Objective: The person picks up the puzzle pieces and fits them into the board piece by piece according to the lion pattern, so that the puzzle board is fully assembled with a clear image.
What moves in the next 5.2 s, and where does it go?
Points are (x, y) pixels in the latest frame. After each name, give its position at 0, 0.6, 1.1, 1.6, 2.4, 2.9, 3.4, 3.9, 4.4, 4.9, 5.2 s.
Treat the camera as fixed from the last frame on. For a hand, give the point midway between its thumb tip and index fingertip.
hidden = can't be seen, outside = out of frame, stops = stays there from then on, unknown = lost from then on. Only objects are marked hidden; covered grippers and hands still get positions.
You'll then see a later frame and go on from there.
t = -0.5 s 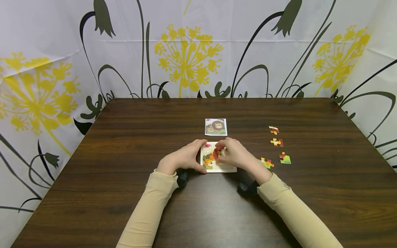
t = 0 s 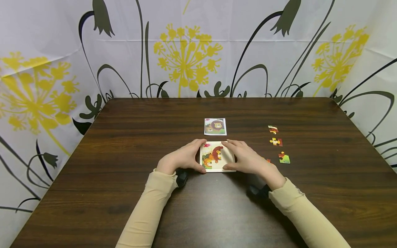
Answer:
green and orange puzzle piece with white tab: (269, 161) (269, 161) (269, 161) (269, 161) (265, 162) (264, 163) (264, 163) (264, 163) (259, 161) (248, 158) (243, 157)
right hand: (215, 154) (234, 155) (245, 157) (251, 158) (257, 161) (258, 163) (259, 163) (258, 162) (252, 160) (241, 155) (236, 154)

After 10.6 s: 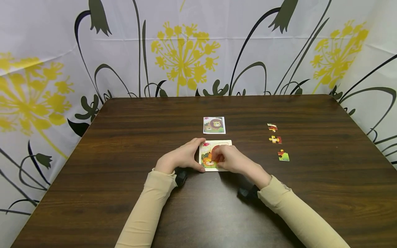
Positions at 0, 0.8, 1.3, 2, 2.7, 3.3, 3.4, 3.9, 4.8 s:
right hand: (208, 163) (216, 159) (239, 152) (272, 148) (277, 148) (274, 153) stops

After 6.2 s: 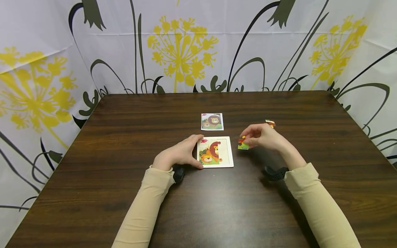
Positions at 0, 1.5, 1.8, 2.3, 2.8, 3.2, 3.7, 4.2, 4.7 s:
green and red corner puzzle piece: (243, 143) (224, 158) (224, 158) (224, 158) (226, 157) (225, 158) stops
right hand: (235, 140) (215, 153) (215, 154) (215, 155) (215, 155) (215, 155) (215, 157) (215, 156) (214, 148)

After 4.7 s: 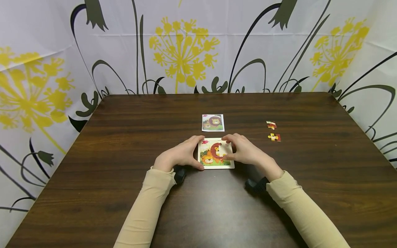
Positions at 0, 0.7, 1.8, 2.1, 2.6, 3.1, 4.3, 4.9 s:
right hand: (215, 149) (231, 141) (260, 134) (264, 134) (266, 136) (269, 137) (267, 139) (262, 136)

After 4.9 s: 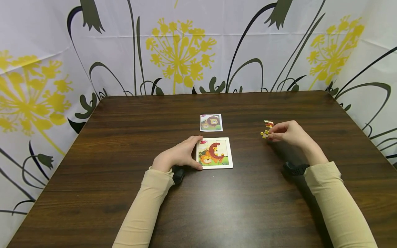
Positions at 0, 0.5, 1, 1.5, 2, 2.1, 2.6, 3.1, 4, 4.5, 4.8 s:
yellow and red lion face puzzle piece: (266, 134) (255, 133) (233, 134) (222, 144) (221, 149) (220, 149) (220, 150) (218, 149) (220, 151) stops
right hand: (260, 135) (247, 133) (225, 132) (214, 142) (212, 148) (212, 148) stops

